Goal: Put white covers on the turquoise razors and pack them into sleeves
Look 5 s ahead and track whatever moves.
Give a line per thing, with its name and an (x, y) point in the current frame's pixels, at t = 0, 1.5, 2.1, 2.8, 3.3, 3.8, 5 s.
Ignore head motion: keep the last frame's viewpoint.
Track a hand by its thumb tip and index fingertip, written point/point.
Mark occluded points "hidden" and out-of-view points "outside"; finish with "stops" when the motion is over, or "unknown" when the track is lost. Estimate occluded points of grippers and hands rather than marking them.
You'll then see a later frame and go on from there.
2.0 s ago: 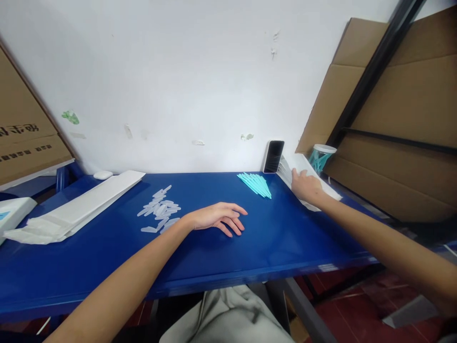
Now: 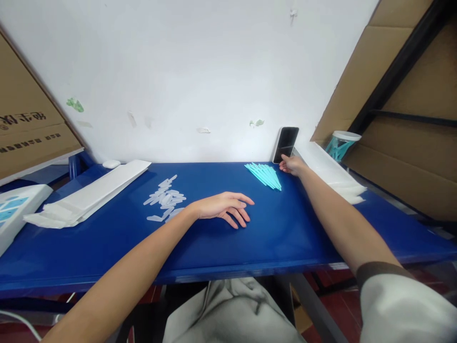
white paper sleeve: (101, 189) (109, 174) (215, 173) (203, 167) stops
left hand: (251, 206)/(255, 207) (126, 158)/(121, 162) (218, 175)/(224, 176) (230, 196)/(224, 198) (232, 202)/(225, 202) (232, 201)/(226, 201) (231, 198)/(233, 196)
right hand: (280, 155)/(278, 158) (279, 156)/(284, 154) (268, 166)/(269, 170) (279, 155)/(283, 157) (276, 150)/(276, 145) (273, 159)/(274, 160) (257, 182)/(254, 177)

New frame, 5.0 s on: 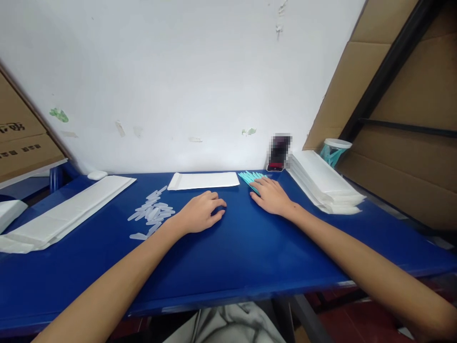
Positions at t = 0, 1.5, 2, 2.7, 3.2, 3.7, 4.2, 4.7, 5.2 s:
bunch of turquoise razors: (256, 182) (252, 183) (241, 203) (228, 212) (223, 209) (226, 208) (224, 211) (223, 208) (222, 205)
left hand: (224, 211)/(226, 208) (220, 196)/(214, 184) (211, 199)/(217, 195) (214, 198)/(211, 203) (251, 259)/(262, 261) (241, 254)/(227, 262) (244, 268)/(251, 240) (243, 264)/(242, 233) (236, 253)/(235, 224)
right hand: (251, 192)/(249, 186) (253, 192)/(247, 188) (253, 213)/(244, 209) (240, 216)/(227, 210) (237, 209)/(225, 205) (240, 213)/(228, 207) (242, 223)/(225, 217) (239, 225)/(226, 215) (238, 219)/(227, 209)

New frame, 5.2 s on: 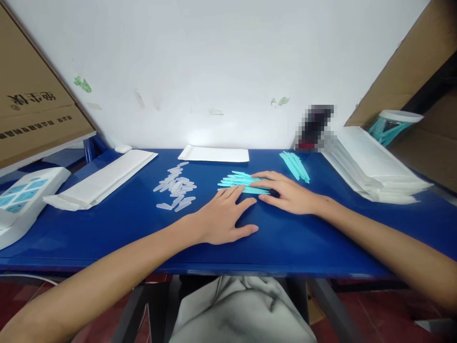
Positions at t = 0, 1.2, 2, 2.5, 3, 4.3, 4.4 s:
left hand: (258, 230)/(256, 202) (258, 227)/(256, 198) (249, 209)/(247, 192) (245, 205)/(242, 202) (242, 201)/(244, 189) unknown
right hand: (260, 198)/(247, 188) (260, 197)/(247, 187) (262, 192)/(248, 184) (261, 195)/(249, 189) (260, 198)/(247, 189) (258, 207)/(244, 194) (258, 207)/(244, 194)

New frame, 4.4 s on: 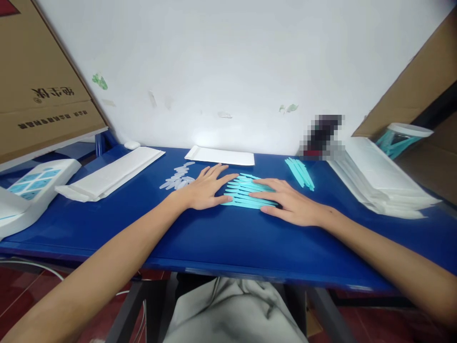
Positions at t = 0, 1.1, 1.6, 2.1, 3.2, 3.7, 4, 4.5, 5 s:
right hand: (262, 211)/(248, 197) (262, 206)/(250, 190) (263, 209)/(250, 193) (264, 202)/(251, 187) (261, 202)/(251, 186) (259, 199)/(249, 186) (260, 198)/(250, 184) (261, 198)/(251, 185) (255, 198)/(246, 181)

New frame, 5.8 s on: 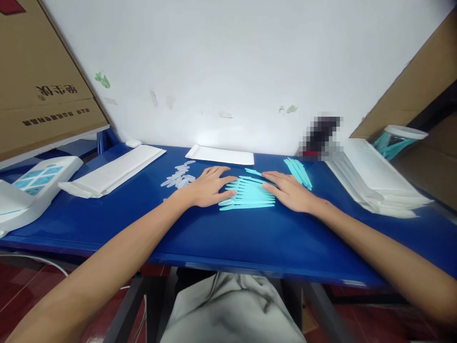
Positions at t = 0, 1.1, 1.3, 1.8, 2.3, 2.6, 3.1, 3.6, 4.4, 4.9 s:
single turquoise razor: (265, 176) (276, 176) stops
left hand: (237, 192)/(239, 180) (236, 194)/(238, 174) (237, 202)/(241, 179) (236, 208)/(241, 178) (236, 206)/(240, 178) (234, 202)/(240, 178) (236, 203)/(240, 178) (235, 194)/(237, 176) (231, 185)/(234, 175) (230, 181)/(233, 173)
right hand: (263, 186)/(259, 175) (260, 199)/(248, 181) (261, 202)/(249, 183) (259, 203)/(249, 184) (260, 204)/(249, 185) (260, 207)/(249, 186) (260, 208)/(248, 187) (261, 211)/(247, 199) (261, 207)/(248, 193) (261, 202)/(250, 186)

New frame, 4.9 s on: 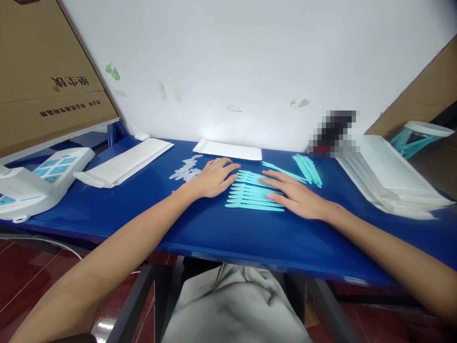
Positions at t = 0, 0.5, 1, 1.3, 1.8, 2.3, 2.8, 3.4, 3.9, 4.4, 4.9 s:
bunch of turquoise razors: (254, 191) (254, 192) (255, 192) (256, 191) (256, 191) (255, 191) (254, 191) (253, 191) (256, 184) stops
left hand: (238, 175)/(241, 167) (244, 184)/(246, 172) (246, 191)/(251, 175) (245, 190)/(249, 175) (243, 186)/(247, 173) (235, 169)/(228, 178) (226, 156)/(225, 166) (199, 155)/(198, 160) (208, 158)/(205, 164) (212, 160)/(212, 162) (234, 173)/(238, 170)
right hand: (268, 197)/(257, 181) (267, 194)/(259, 177) (276, 178)/(270, 172) (274, 177)/(275, 174) (283, 171)/(291, 171) (281, 175)/(291, 188) (264, 208)/(255, 185) (263, 207)/(250, 184) (266, 198)/(257, 178) (270, 192)/(259, 176) (269, 193)/(255, 177)

